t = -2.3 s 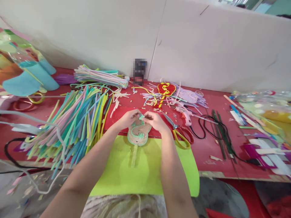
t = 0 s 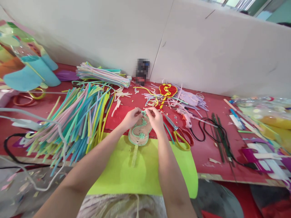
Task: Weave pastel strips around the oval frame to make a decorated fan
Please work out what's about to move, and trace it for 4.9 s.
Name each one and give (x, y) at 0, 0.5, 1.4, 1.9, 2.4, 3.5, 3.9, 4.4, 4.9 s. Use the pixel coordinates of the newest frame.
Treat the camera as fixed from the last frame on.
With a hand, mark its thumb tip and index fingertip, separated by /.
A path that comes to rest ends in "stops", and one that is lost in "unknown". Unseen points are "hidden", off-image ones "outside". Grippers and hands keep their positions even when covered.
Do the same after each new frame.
right hand: (148, 110)/(146, 111) (148, 110)/(147, 113) (146, 110)/(146, 112) (147, 111)/(147, 113) (145, 113)/(145, 114) (142, 119)/(143, 120) (144, 117)/(144, 117) (144, 114)/(145, 115) (144, 113)/(143, 114)

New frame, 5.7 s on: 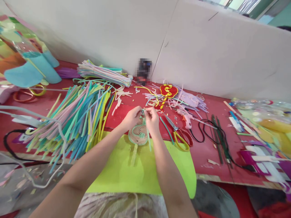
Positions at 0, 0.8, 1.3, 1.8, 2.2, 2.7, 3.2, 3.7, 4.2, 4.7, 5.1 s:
small mint green pipe cleaner flower: hidden hidden (136, 112) (136, 112) (136, 112) (136, 113) (133, 103) (138, 106) (138, 105) (138, 105) (133, 106)
left hand: (141, 113)/(141, 115) (138, 107)/(138, 109) (130, 101)/(136, 104) (134, 112)/(133, 112) (133, 112)/(133, 112) (134, 114)/(133, 113) (134, 108)/(133, 109) (137, 109)/(137, 107) (136, 108)/(137, 106) (136, 109)/(137, 106) (131, 108)/(132, 108)

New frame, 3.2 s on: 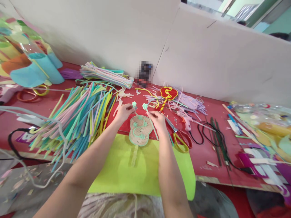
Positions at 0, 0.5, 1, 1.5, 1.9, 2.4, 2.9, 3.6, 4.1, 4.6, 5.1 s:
left hand: (135, 109)/(134, 110) (138, 111)/(138, 109) (138, 110)/(138, 107) (137, 110)/(138, 108) (132, 109)/(133, 109) (136, 108)/(136, 107) (137, 108)/(135, 107) (135, 109)/(135, 107) (140, 112)/(142, 106) (140, 112)/(143, 109) (142, 114)/(144, 110)

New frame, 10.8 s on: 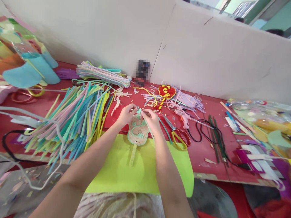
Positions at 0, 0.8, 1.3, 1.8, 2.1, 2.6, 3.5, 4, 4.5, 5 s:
mint green pipe cleaner with flower-shaped end: (141, 113) (141, 114) (140, 114) (141, 114) (140, 113) (140, 113) (143, 117) (146, 109) (147, 107) (145, 110)
left hand: (137, 109)/(137, 111) (139, 112)/(139, 114) (138, 111)/(138, 114) (140, 113)/(140, 114) (138, 111)/(139, 112) (140, 113)/(138, 116) (139, 110)/(139, 115) (143, 114)/(142, 117) (140, 112)/(141, 113) (141, 112)/(142, 111)

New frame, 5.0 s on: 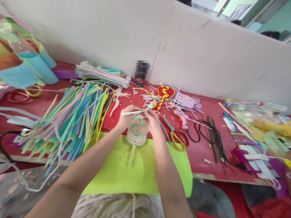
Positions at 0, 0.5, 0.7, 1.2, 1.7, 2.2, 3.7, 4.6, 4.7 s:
left hand: (140, 113)/(141, 111) (138, 111)/(139, 112) (138, 111)/(138, 110) (137, 110)/(138, 112) (138, 114)/(139, 115) (133, 107)/(136, 108) (140, 115)/(139, 110) (140, 114)/(140, 116) (140, 114)/(140, 117)

